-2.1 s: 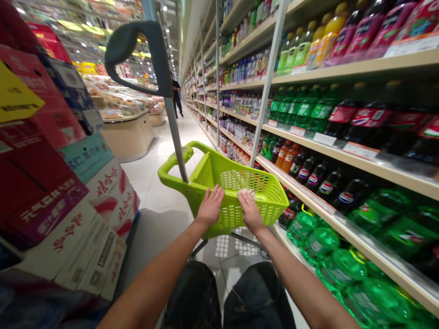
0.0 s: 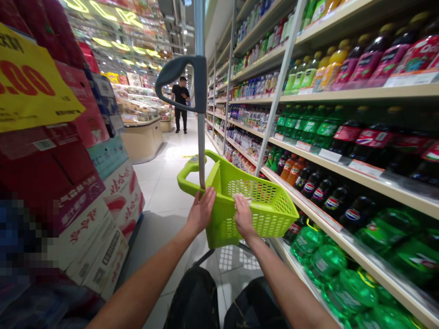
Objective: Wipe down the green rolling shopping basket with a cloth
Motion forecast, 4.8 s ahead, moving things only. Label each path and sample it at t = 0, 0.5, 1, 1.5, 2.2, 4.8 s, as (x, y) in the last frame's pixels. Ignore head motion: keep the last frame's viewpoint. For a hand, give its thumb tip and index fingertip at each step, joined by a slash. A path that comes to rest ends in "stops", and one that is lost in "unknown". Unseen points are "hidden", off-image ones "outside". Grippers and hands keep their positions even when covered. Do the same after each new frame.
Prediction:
green rolling shopping basket: (240, 199) (232, 198) (219, 194) (215, 196) (226, 196) (217, 190)
small white cloth: (240, 197) (260, 203) (264, 205) (239, 198) (248, 199) (224, 212)
left hand: (210, 207)/(218, 193) (214, 206)/(221, 194) (222, 216)/(227, 199) (218, 217)/(226, 201) (168, 197)/(169, 181) unknown
right hand: (239, 209)/(232, 195) (259, 215)/(252, 203) (266, 217)/(260, 207) (244, 211)/(236, 201) (249, 207)/(242, 197) (224, 223)/(217, 214)

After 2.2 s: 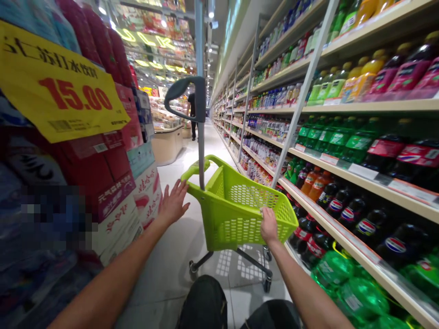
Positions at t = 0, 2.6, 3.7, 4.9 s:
green rolling shopping basket: (241, 206) (233, 198) (241, 202) (240, 201)
small white cloth: (265, 211) (239, 222) (253, 225) (260, 219)
right hand: (265, 220)/(258, 208) (239, 234)/(232, 223) (252, 240)/(244, 227) (260, 238)/(252, 224)

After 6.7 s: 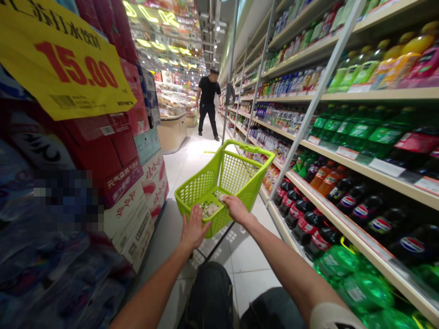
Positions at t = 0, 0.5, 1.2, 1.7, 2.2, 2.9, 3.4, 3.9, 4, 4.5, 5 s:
green rolling shopping basket: (225, 187) (243, 194) (265, 204) (284, 214) (282, 227) (288, 228) (285, 226) (278, 218) (276, 219) (273, 214) (270, 211)
small white cloth: (224, 198) (264, 186) (296, 197) (275, 206) (227, 235) (252, 240) (269, 231) (288, 226) (290, 251) (308, 233) (345, 213)
left hand: (207, 221)/(202, 208) (208, 214)/(204, 204) (222, 218)/(221, 199) (229, 224)/(229, 203) (216, 222)/(222, 206) (229, 228)/(236, 210) (243, 237)/(256, 221) (258, 239)/(271, 223) (258, 238)/(272, 223) (257, 228)/(266, 209) (263, 230)/(269, 209)
right hand: (225, 203)/(219, 201) (267, 198)/(258, 190) (294, 212)/(288, 197) (279, 225)/(269, 210) (234, 243)/(223, 237) (255, 247)/(246, 239) (276, 250)/(267, 238) (289, 251)/(279, 239) (292, 258)/(280, 246) (317, 245)/(307, 230) (335, 239)/(334, 224)

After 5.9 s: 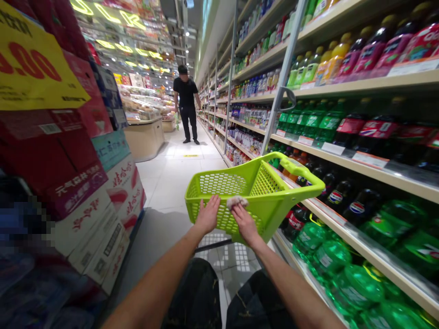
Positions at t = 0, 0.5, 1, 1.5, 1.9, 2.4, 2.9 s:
small white cloth: (237, 202) (213, 217) (199, 211) (223, 204) (230, 209) (240, 214) (252, 199)
left hand: (211, 217)/(219, 198) (189, 214)/(197, 198) (185, 212)/(191, 196) (199, 215)/(205, 199) (210, 212)/(219, 198) (221, 211)/(229, 198) (233, 214)/(241, 198)
right hand: (238, 217)/(230, 211) (212, 222)/(203, 219) (204, 219)/(195, 214) (230, 220)/(219, 213) (235, 219)/(227, 213) (244, 220)/(235, 214) (258, 217)/(251, 207)

